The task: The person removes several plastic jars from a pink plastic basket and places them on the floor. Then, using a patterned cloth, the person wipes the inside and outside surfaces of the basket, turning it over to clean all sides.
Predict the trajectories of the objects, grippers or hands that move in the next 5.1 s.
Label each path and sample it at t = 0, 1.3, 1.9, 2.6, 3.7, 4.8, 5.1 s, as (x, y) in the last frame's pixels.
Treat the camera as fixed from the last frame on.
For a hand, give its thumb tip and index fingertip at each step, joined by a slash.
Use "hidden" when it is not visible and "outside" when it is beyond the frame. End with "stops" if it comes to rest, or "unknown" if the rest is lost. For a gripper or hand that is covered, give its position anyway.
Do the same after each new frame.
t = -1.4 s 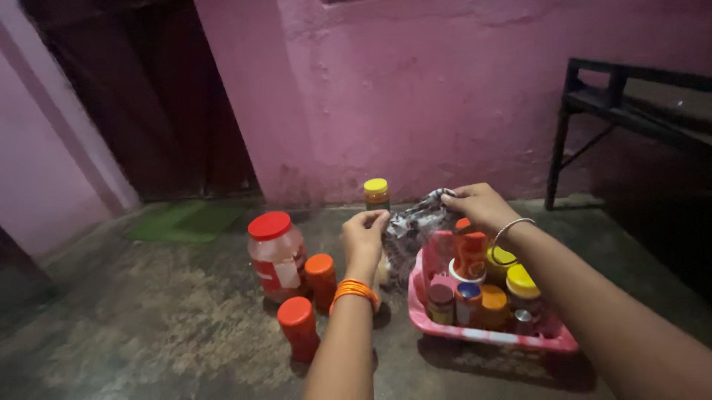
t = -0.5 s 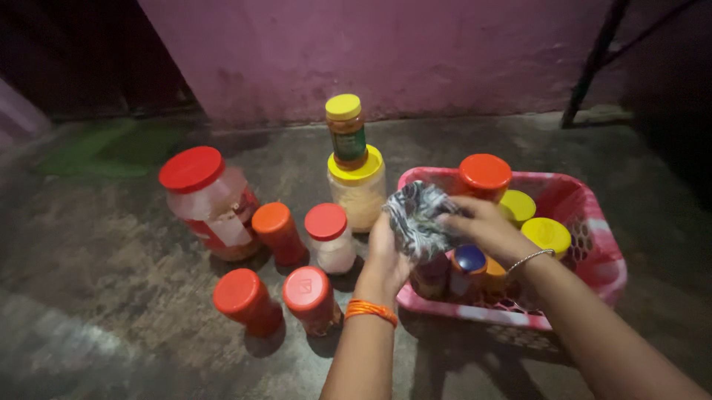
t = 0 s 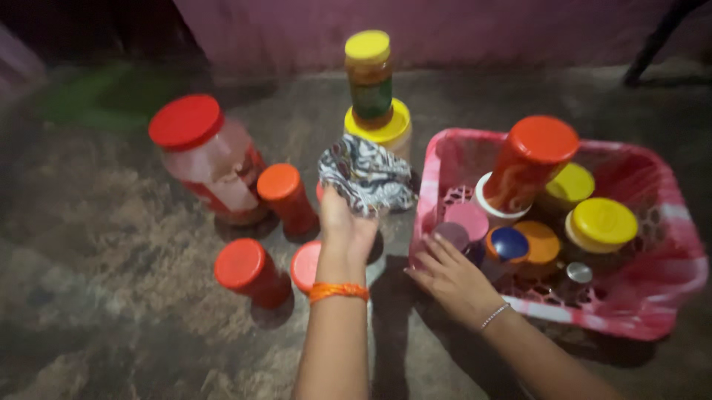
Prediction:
black-and-white patterned cloth: (365, 176) (271, 196) (263, 269) (345, 202) (248, 242) (373, 216) (360, 209)
pink plastic basket: (556, 233) (591, 225) (591, 225) (625, 205) (581, 218) stops
jar with blue and orange lid: (504, 252) (504, 252) (504, 252) (504, 252) (504, 252) (540, 239) (568, 204)
left hand: (336, 163)/(363, 150) (241, 184)/(264, 176) (243, 251)/(266, 256) (335, 215)/(343, 219) (233, 247)/(246, 254) (356, 218)/(372, 211) (339, 214)/(356, 205)
right hand: (429, 289)/(408, 265) (439, 296)/(416, 241) (347, 328)/(335, 257) (525, 279)/(543, 251) (435, 266)/(434, 254) (524, 251)/(555, 221) (534, 206)/(594, 180)

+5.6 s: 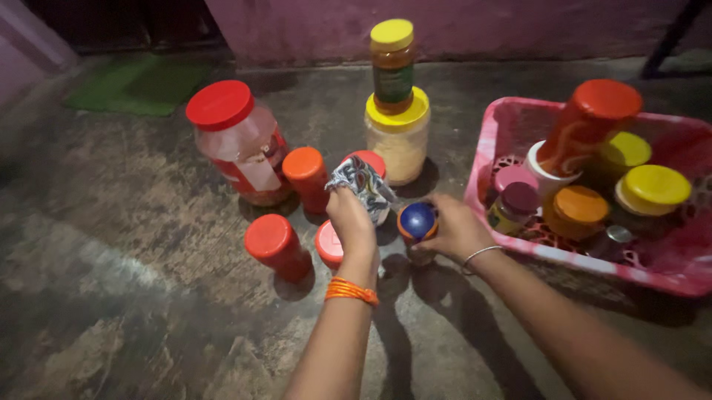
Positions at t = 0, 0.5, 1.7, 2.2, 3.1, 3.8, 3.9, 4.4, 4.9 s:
black-and-white patterned cloth: (363, 187) (367, 195) (434, 264) (428, 196) (418, 160) (411, 191) (410, 191) (431, 167) (409, 167)
jar with blue and orange lid: (418, 229) (401, 229) stops
small jar with maroon lid: (513, 208) (513, 208) (515, 205) (523, 186) (456, 172) (433, 201) (432, 202) stops
squat amber jar with orange lid: (575, 213) (575, 213) (575, 213) (575, 213) (572, 202) (563, 210) (564, 209) (559, 181) (452, 269)
left hand: (337, 179)/(360, 181) (342, 189)/(357, 188) (426, 253)/(436, 234) (435, 205)/(434, 175) (463, 195)/(429, 157) (441, 222)/(416, 198) (441, 225)/(415, 199) (431, 168)/(432, 157) (413, 178)/(414, 158)
right hand: (419, 250)/(427, 206) (406, 248)/(412, 195) (502, 220)/(526, 191) (495, 185)/(537, 127) (577, 221)/(600, 191) (554, 218)/(584, 182) (555, 215)/(586, 175) (544, 189)/(580, 143) (465, 287)/(439, 243)

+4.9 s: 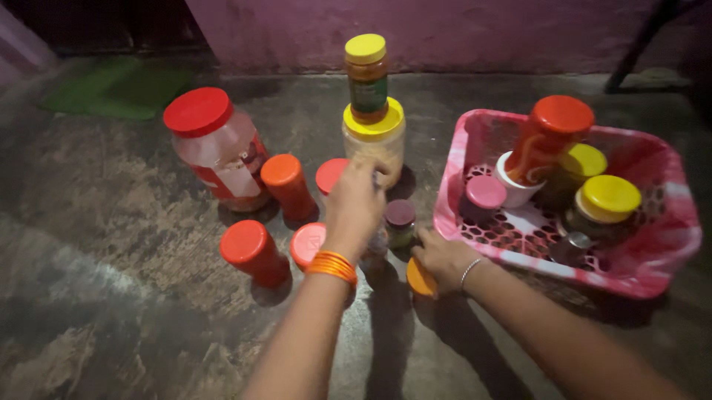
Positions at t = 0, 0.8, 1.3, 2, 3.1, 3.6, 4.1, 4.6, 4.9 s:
black-and-white patterned cloth: (377, 179) (414, 225) (449, 207) (414, 217) (374, 156) (375, 156) (430, 155) (421, 176) (424, 177)
short jar with yellow lid: (602, 207) (602, 207) (601, 201) (586, 203) (415, 148) (408, 180) (409, 183) stops
left hand: (380, 189)/(382, 170) (410, 211)/(423, 191) (442, 205)/(458, 191) (405, 191)/(418, 173) (376, 154)/(384, 141) (380, 151)/(386, 139) (438, 150)/(444, 143) (431, 170)/(435, 162) (435, 170)/(437, 160)
right hand: (435, 295)/(411, 251) (463, 225)/(462, 207) (586, 213)/(649, 172) (559, 216)/(624, 174) (415, 176)/(432, 120) (399, 197)/(415, 164) (499, 188)/(503, 172) (482, 222)/(476, 185) (477, 226)/(490, 183)

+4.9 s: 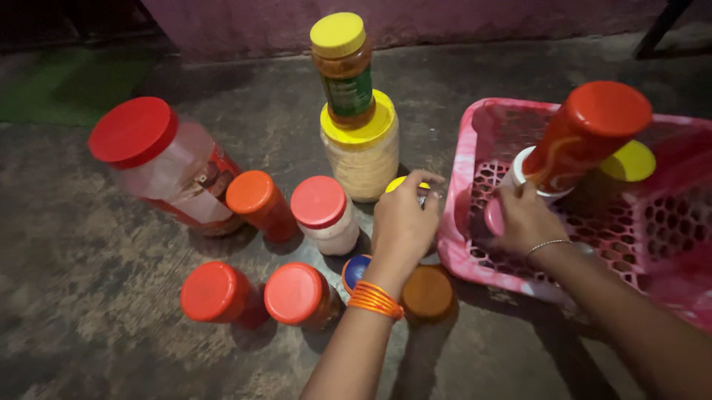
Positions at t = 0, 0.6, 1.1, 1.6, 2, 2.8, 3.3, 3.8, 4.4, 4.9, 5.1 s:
black-and-white patterned cloth: (423, 201) hidden hidden hidden (337, 219) hidden hidden (436, 294) (415, 303) (397, 310) (390, 313)
dark jar with pink lid: (496, 218) (423, 164) (300, 182) (309, 186) (309, 177) stops
tiny bottle with silver cap: (584, 253) (584, 253) (584, 253) (563, 258) (543, 242) hidden hidden (340, 327) stops
tall orange-red printed jar: (584, 137) (584, 137) (584, 137) (584, 137) (584, 137) (584, 137) (584, 137) (584, 137) (584, 137) (571, 133) (528, 133)
left hand: (436, 193)/(438, 178) (441, 221)/(373, 137) (337, 208)/(267, 179) (335, 204)/(253, 184) (352, 195)/(320, 187) (371, 213)/(357, 181) (378, 212)/(365, 183) (439, 255)/(449, 238) (483, 215)/(475, 189) (469, 197)/(457, 165) (477, 191)/(441, 134)
right hand: (487, 243)/(501, 190) (398, 194)/(447, 107) (419, 219)/(421, 181) (573, 258)/(580, 231) (547, 249)/(557, 227) (353, 342)/(348, 340) (390, 322)/(384, 313) (557, 262)/(555, 231) (596, 158)/(667, 98) (546, 145)/(632, 80) (506, 167)/(568, 77)

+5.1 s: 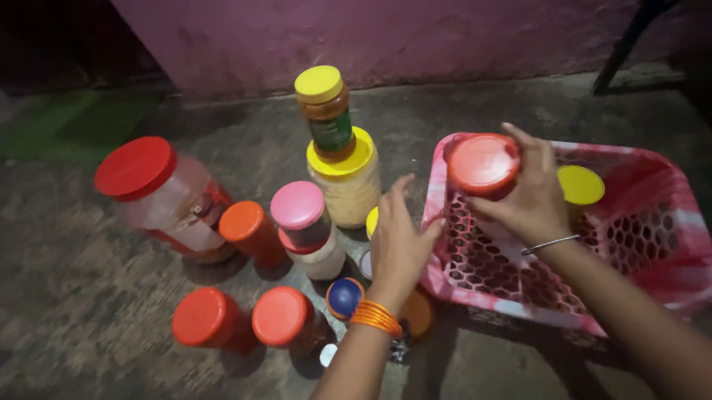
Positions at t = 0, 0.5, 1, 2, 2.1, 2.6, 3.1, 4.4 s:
tall orange-red printed jar: (483, 172) (337, 216) (131, 284) (184, 287) (208, 280) (223, 299) (205, 294) (220, 260)
left hand: (442, 223)/(407, 175) (363, 257)/(308, 159) (176, 292)/(50, 236) (204, 295)/(125, 247) (222, 296)/(154, 239) (245, 317)/(176, 228) (271, 265)/(197, 208) (254, 257)/(203, 227)
right hand: (468, 202)/(510, 125) (336, 258)/(355, 131) (299, 273)/(300, 183) (360, 240)/(365, 172) (365, 237)/(373, 170) (402, 226)/(413, 167) (485, 225)/(505, 189) (472, 236)/(477, 207)

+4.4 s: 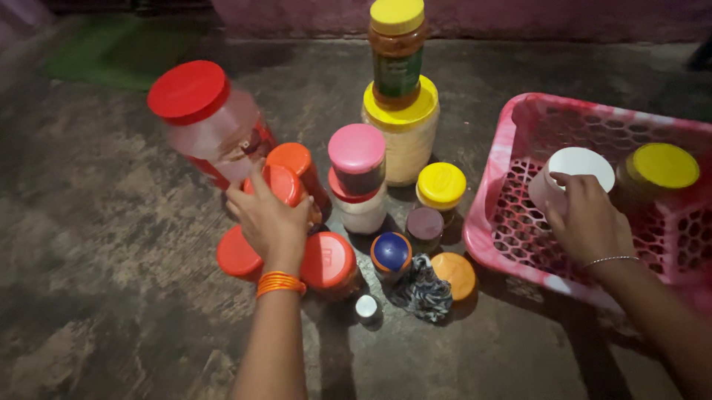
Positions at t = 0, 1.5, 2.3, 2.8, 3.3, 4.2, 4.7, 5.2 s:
tall orange-red printed jar: (278, 198) (301, 217) stops
white plastic jar: (568, 181) (547, 195) (395, 97) (453, 148) (448, 161) stops
tall jar with yellow lid: (651, 181) (651, 181) (651, 181) (651, 181) (651, 181) (605, 203) (582, 164) (518, 283)
left hand: (309, 199)/(261, 160) (320, 155)/(281, 85) (412, 176)/(331, 46) (427, 164)/(399, 74) (436, 164)/(421, 99) (463, 160)/(469, 107) (435, 277)/(445, 269) (437, 275)/(441, 273)
right hand: (547, 208)/(558, 176) (535, 211)/(592, 172) (401, 166)/(471, 19) (443, 177)/(486, 104) (463, 170)/(512, 112) (592, 218)/(641, 176) (573, 178)/(610, 105) (512, 306)/(497, 222)

